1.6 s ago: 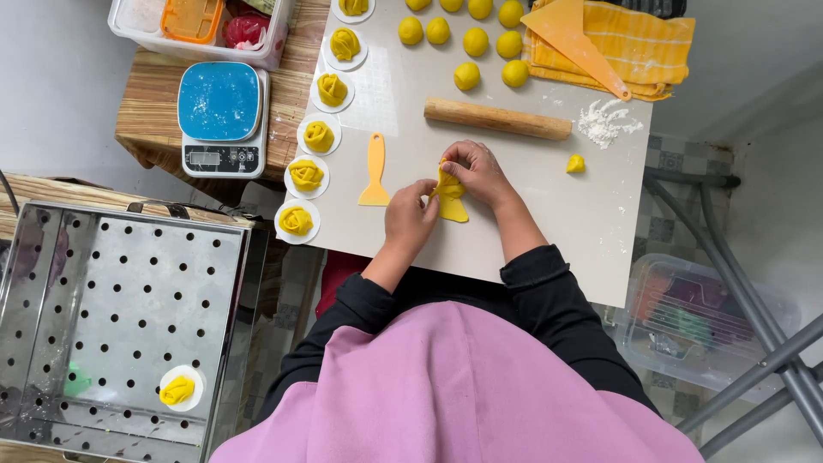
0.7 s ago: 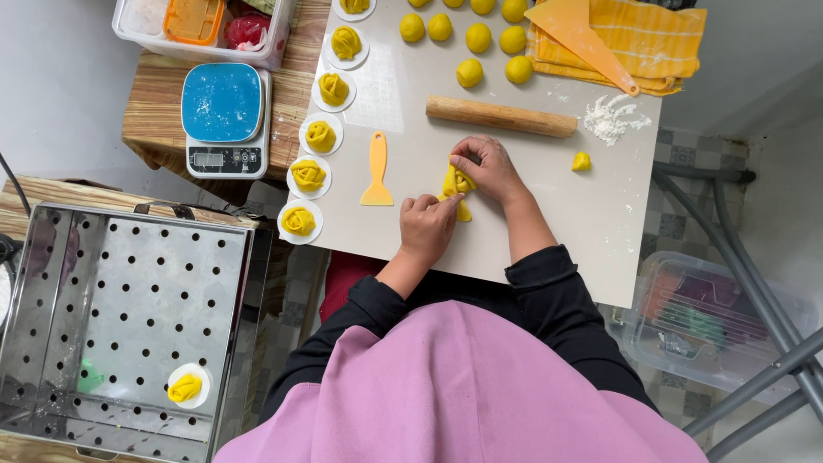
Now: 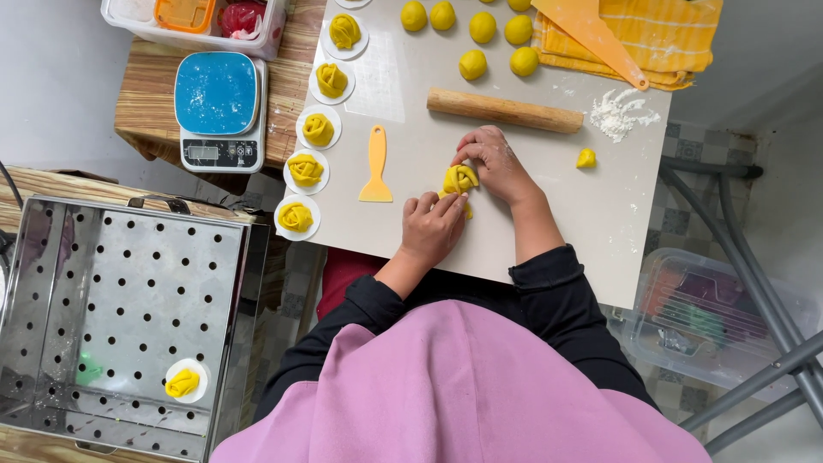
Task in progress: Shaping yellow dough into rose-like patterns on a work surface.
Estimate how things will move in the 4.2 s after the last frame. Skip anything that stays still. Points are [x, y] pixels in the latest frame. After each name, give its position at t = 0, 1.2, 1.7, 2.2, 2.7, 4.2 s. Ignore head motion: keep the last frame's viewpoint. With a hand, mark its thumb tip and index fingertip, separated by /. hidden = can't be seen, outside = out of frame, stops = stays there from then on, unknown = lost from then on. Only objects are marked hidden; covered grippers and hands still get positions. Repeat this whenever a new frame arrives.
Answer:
left hand: [464, 211]/[466, 199] [461, 220]/[451, 191] [465, 225]/[453, 189] [462, 225]/[458, 198] [453, 229]/[450, 202] [466, 249]/[461, 196]
right hand: [467, 154]/[457, 166] [458, 200]/[468, 196] [462, 197]/[469, 195] [462, 199]/[466, 197] [458, 199]/[468, 201] [461, 231]/[462, 210]

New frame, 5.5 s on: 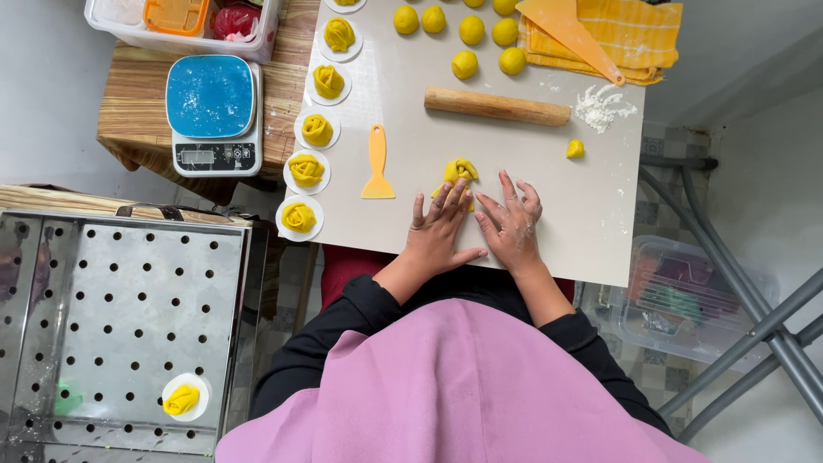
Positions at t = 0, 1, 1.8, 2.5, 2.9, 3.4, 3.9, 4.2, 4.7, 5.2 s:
left hand: [486, 254]/[470, 194] [490, 258]/[474, 198] [491, 262]/[481, 204] [487, 259]/[457, 195] [484, 250]/[452, 190] [482, 248]/[447, 188] [479, 240]/[443, 186] [476, 241]/[441, 187] [472, 244]/[434, 186] [468, 239]/[429, 186]

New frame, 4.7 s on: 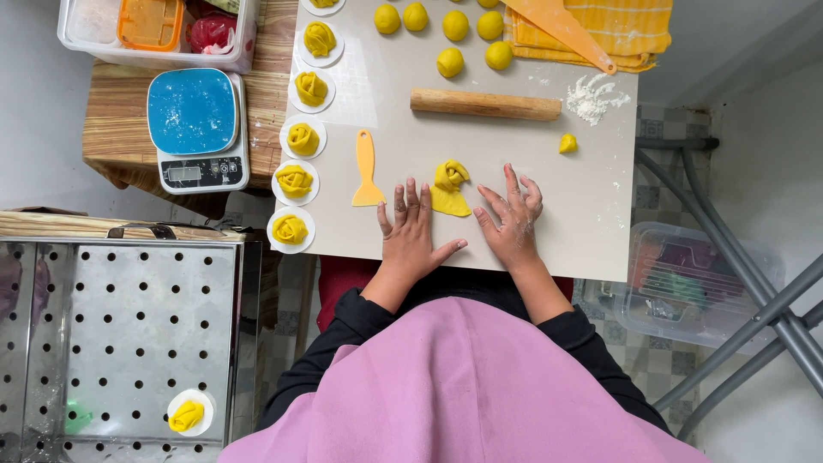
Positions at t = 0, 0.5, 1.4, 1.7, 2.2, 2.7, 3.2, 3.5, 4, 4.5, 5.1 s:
left hand: [466, 246]/[425, 189] [461, 242]/[419, 189] [456, 225]/[430, 175] [451, 213]/[446, 193] [450, 210]/[447, 206] [455, 215]/[442, 198] [439, 198]/[436, 196] [438, 196]/[437, 193] [441, 195]/[441, 192] [433, 192]/[443, 176] [432, 192]/[435, 187]
right hand: [476, 208]/[479, 190] [477, 208]/[479, 190] [457, 214]/[461, 210] [456, 217]/[462, 212] [454, 205]/[462, 203] [456, 200]/[455, 198] [456, 195]/[453, 189] [453, 196]/[453, 192] [456, 193]/[455, 192] [458, 190]/[457, 189] [471, 184]/[473, 181]

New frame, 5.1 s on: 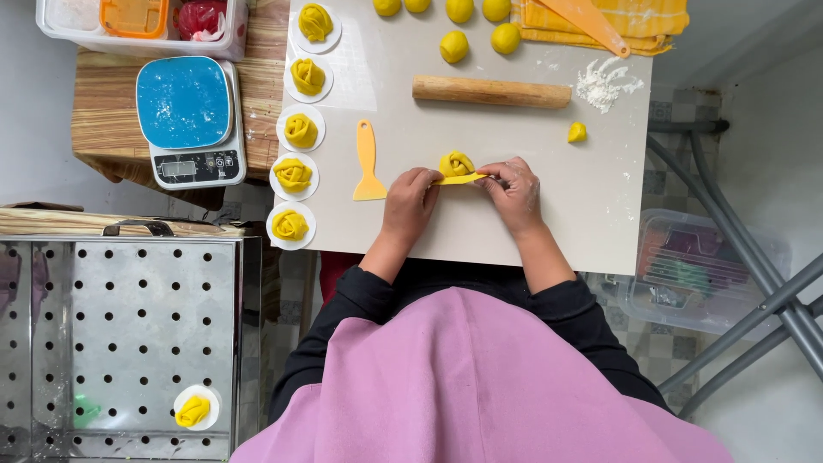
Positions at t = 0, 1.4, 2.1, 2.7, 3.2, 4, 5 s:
left hand: [436, 184]/[440, 179] [437, 187]/[439, 180] [436, 189]/[438, 180] [429, 176]/[431, 172] [434, 174]/[436, 170] [439, 183]/[437, 173] [445, 196]/[442, 160]
right hand: [477, 177]/[479, 174] [471, 157]/[475, 154] [472, 155]/[469, 158] [473, 155]/[468, 159] [474, 156]/[469, 160] [480, 159]/[467, 160] [479, 162]/[460, 158]

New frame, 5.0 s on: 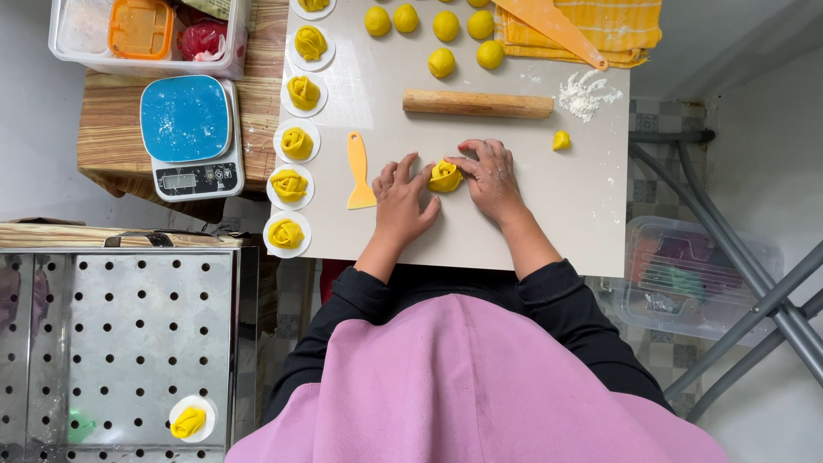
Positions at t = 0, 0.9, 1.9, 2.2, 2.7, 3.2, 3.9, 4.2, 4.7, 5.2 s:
yellow dough rose: [445, 176] [442, 166] [442, 166] [442, 166] [442, 166] [442, 166] [428, 170] [435, 164] [435, 158] [431, 155]
small orange plastic scraper: [359, 174] [359, 174] [359, 171] [371, 173] [468, 166] [498, 159] [457, 164] [464, 159] [467, 157] [469, 149]
left hand: [434, 201]/[431, 167] [443, 213]/[427, 170] [373, 198]/[341, 169] [370, 202]/[356, 193] [443, 192]/[427, 165] [442, 205]/[414, 159] [442, 212]/[413, 165] [446, 213]/[413, 155] [382, 159]/[439, 157] [372, 159]/[432, 154]
right hand: [467, 168]/[448, 165] [447, 204]/[460, 163] [447, 197]/[462, 148] [462, 170]/[464, 144] [476, 146]/[467, 151] [508, 144]/[503, 145] [458, 152]/[453, 163] [470, 145]/[460, 157] [474, 145]/[465, 152] [457, 153]/[456, 144]

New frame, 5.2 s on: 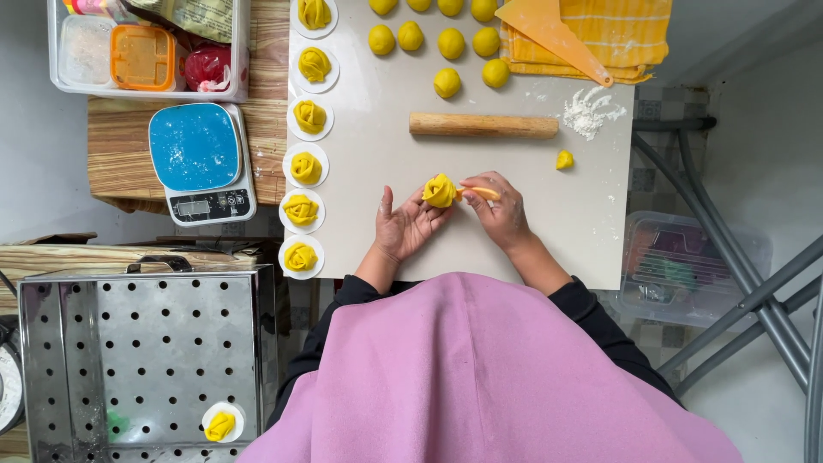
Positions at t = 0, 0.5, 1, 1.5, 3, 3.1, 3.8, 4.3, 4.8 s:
yellow dough rose: [438, 192] [430, 175] [402, 141] [400, 137] [402, 195] [411, 202] [437, 209] [382, 180] [374, 183]
small orange plastic scraper: [476, 193] [487, 177] [485, 168] [485, 168] [485, 168] [485, 168] [485, 168] [483, 183] [481, 181]
round white paper liner: hidden hidden hidden outside [438, 193] [436, 197] [382, 177] stops
left hand: [381, 189]/[438, 180] [363, 179]/[423, 165] [341, 153]/[399, 137] [341, 150]/[401, 135] [410, 211]/[394, 172] [417, 218]/[402, 177] [435, 218]/[425, 195] [383, 190]/[371, 166] [380, 194]/[368, 170]
right hand: [464, 193]/[463, 182] [490, 195]/[482, 190] outside outside [455, 189]/[457, 179] [450, 195]/[454, 187] [442, 213]/[446, 197] [397, 185]/[398, 173] [390, 191]/[395, 176]

